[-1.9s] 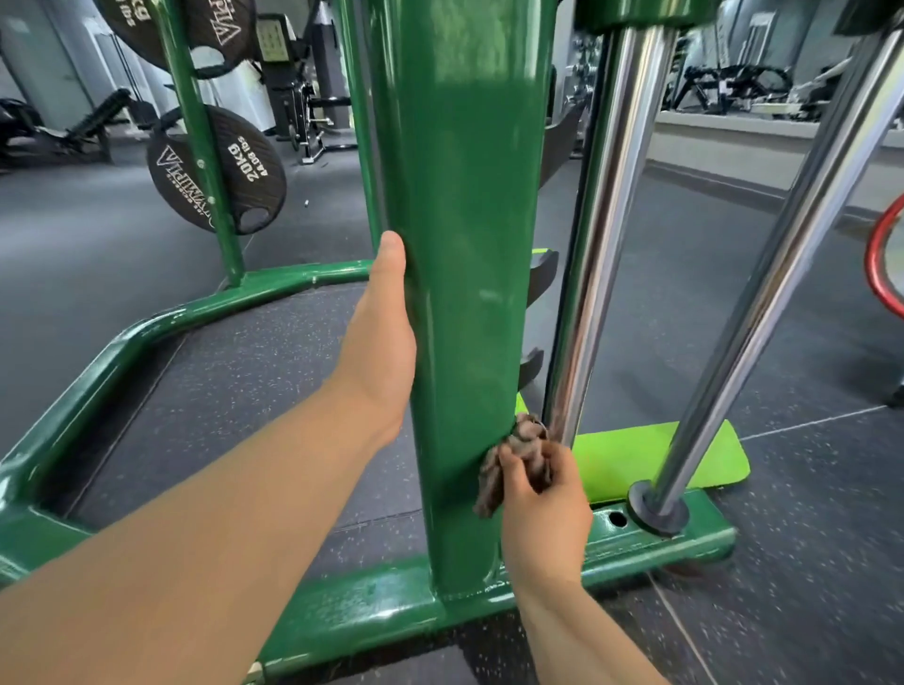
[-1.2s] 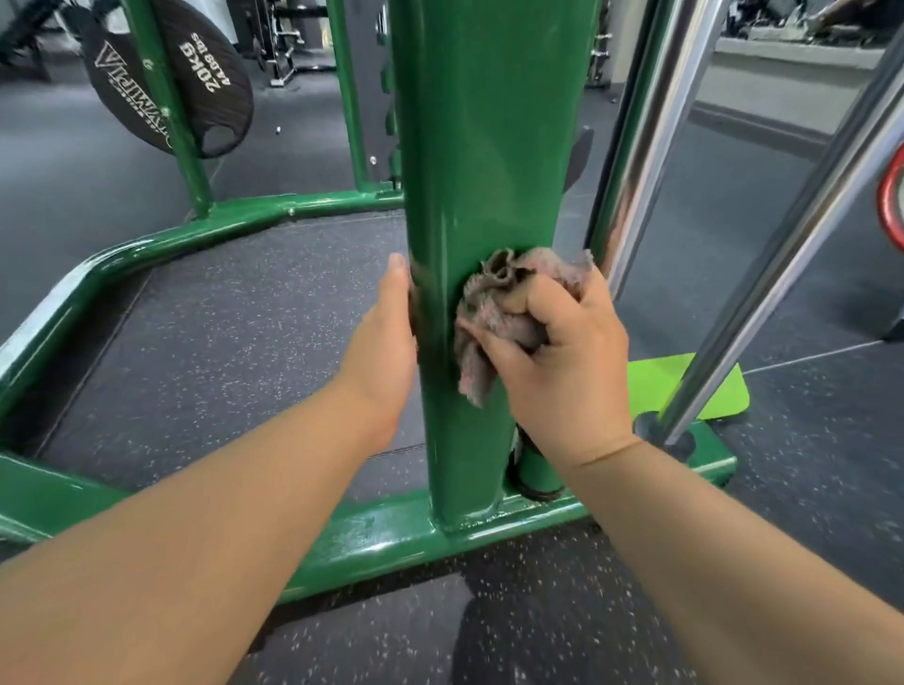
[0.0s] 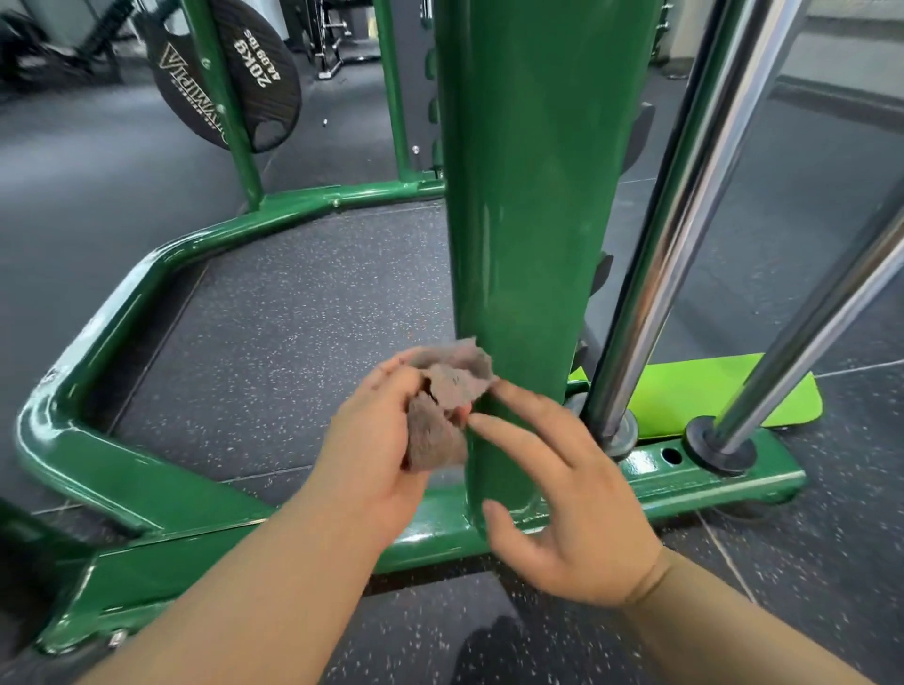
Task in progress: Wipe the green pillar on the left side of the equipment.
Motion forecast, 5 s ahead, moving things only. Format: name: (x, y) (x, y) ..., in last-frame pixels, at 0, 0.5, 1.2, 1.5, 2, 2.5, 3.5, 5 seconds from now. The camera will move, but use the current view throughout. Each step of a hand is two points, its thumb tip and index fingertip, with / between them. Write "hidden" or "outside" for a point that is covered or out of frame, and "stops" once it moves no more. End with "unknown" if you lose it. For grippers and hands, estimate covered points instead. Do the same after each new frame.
gray-brown cleaning cloth: (444, 398) (489, 416) (447, 378) (453, 416) (442, 399) (439, 407) (544, 444) (497, 485)
left hand: (445, 372)/(470, 349) (453, 352)/(478, 362) (477, 267)/(522, 308) (500, 330)/(523, 377) (473, 325)/(475, 357) (464, 345)/(479, 386) (487, 466)/(457, 407) (490, 492)/(476, 473)
right hand: (484, 494)/(472, 413) (565, 348)/(560, 309) (554, 361)/(569, 307) (549, 372)/(566, 312) (545, 380)/(567, 318) (530, 396)/(558, 322) (535, 455)/(551, 421) (486, 507)/(490, 501)

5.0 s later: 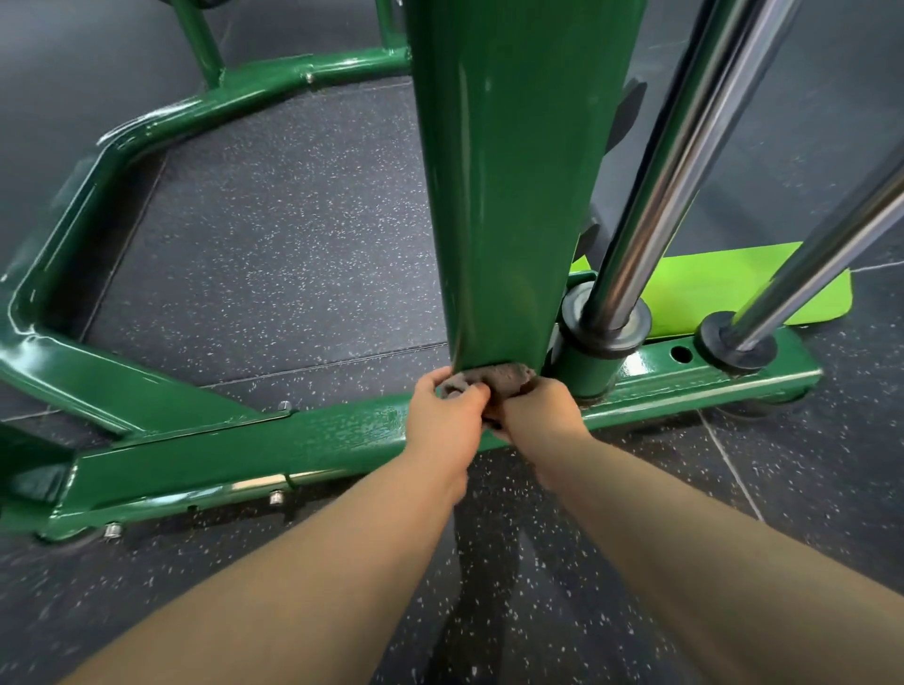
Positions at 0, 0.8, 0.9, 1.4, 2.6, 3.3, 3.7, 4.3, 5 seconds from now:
gray-brown cleaning cloth: (489, 384) (451, 368) (454, 396) (442, 359) (436, 356) (460, 425) (566, 431) (493, 442) (449, 406)
left hand: (481, 392)/(466, 373) (437, 305)/(472, 325) (440, 310)/(468, 336) (450, 268)/(477, 315) (437, 258)/(486, 305) (460, 424)/(453, 404) (425, 474)/(437, 408) (416, 478)/(443, 410) (450, 415)/(446, 377)
right hand: (476, 406)/(481, 401) (542, 348)/(530, 298) (537, 345)/(528, 298) (553, 314)/(526, 294) (545, 336)/(527, 301) (482, 428)/(480, 438) (575, 421)/(571, 417) (503, 420)/(502, 419) (485, 448)/(474, 455)

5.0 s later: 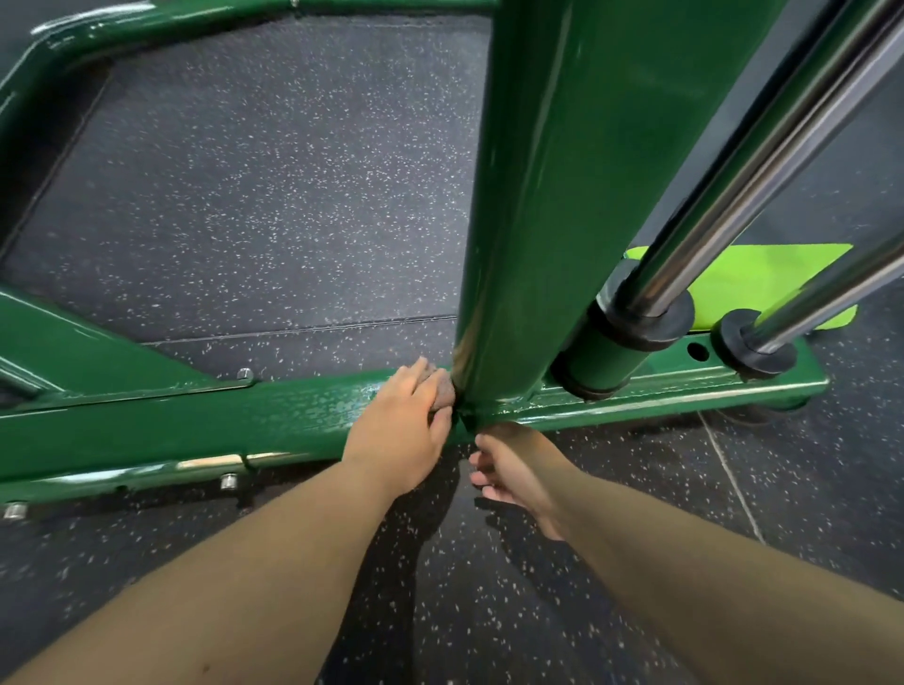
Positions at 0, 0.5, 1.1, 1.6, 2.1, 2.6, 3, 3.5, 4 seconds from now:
gray-brown cleaning cloth: (441, 390) (409, 387) (440, 362) (446, 335) (537, 428) (542, 435) (607, 421) (633, 350) (717, 407)
left hand: (442, 401)/(439, 356) (390, 410)/(397, 365) (468, 308)/(488, 329) (468, 274)/(510, 309) (527, 444)/(547, 420) (475, 448)/(438, 383) (498, 454)/(507, 423) (604, 472)/(596, 452) (633, 415)/(670, 378)
right hand: (480, 440)/(467, 448) (461, 434)/(447, 435) (524, 416)/(518, 391) (534, 404)/(529, 387) (532, 421)/(520, 422) (544, 432)/(543, 428) (632, 404)/(623, 405) (643, 370)/(625, 343) (765, 408)/(777, 387)

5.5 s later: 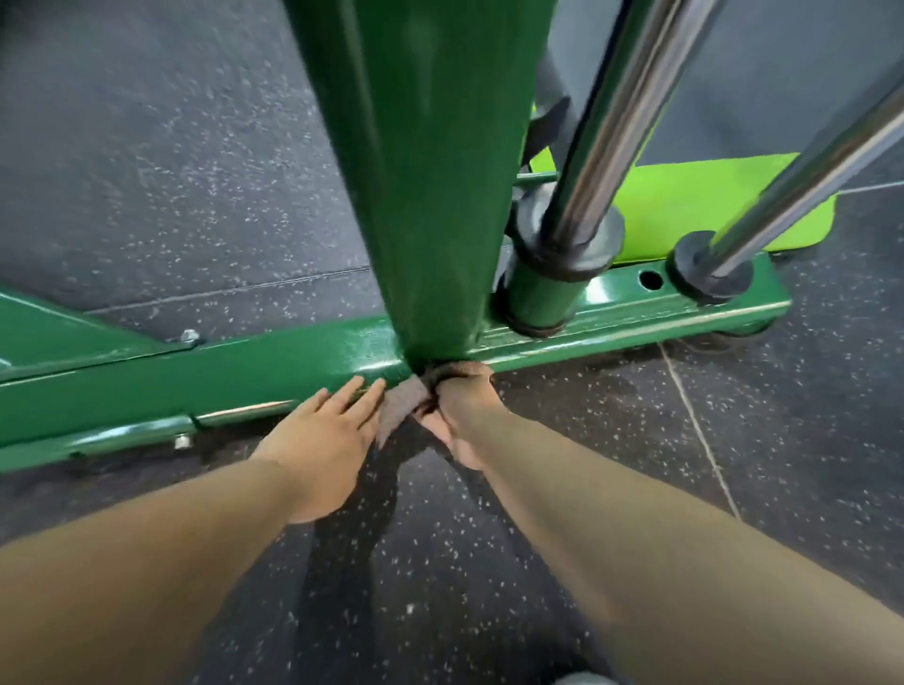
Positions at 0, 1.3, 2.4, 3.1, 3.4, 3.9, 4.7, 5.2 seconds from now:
gray-brown cleaning cloth: (417, 398) (291, 361) outside hidden hidden hidden hidden hidden
left hand: (365, 446)/(395, 388) (323, 403)/(333, 345) outside unknown
right hand: (429, 388)/(430, 366) (363, 369)/(345, 322) outside/(60, 641) unknown

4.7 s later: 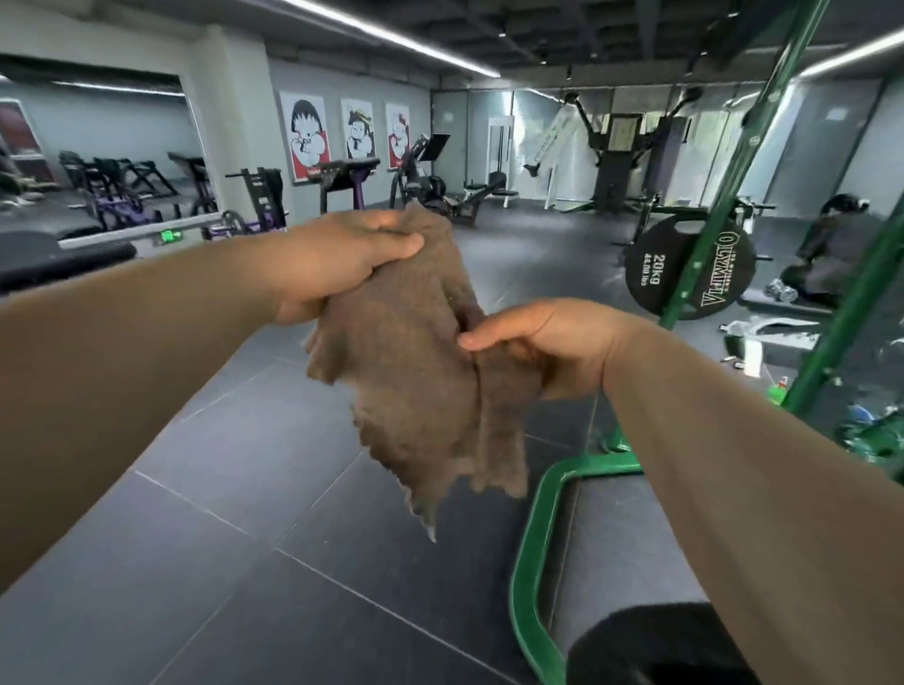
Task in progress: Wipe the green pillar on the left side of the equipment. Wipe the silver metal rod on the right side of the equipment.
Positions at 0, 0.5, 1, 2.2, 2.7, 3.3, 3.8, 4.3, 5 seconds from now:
gray-brown cleaning cloth: (421, 364) (483, 254) (577, 246) (843, 260) outside outside outside outside outside
left hand: (429, 246)/(449, 240) (432, 266)/(449, 326) (564, 230)/(561, 232) (819, 236)/(811, 241) outside outside outside outside outside
right hand: (461, 365)/(438, 364) (489, 220)/(474, 211) (615, 202)/(605, 204) outside/(903, 246) outside outside outside outside outside

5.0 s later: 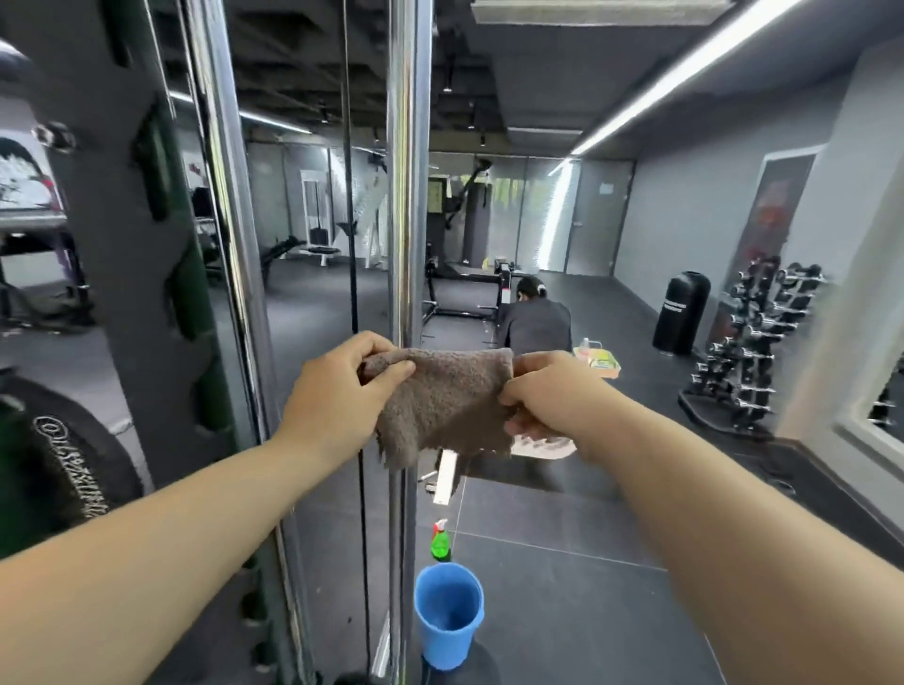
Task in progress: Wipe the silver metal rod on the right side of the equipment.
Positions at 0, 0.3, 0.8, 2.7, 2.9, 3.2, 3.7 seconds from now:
gray-brown cleaning cloth: (442, 403) (406, 376) (452, 291) outside outside outside outside
left hand: (413, 362)/(406, 370) (370, 335)/(373, 333) (388, 255)/(382, 230) outside unknown
right hand: (507, 402)/(496, 394) (456, 361)/(450, 362) (479, 270)/(492, 268) outside outside outside outside

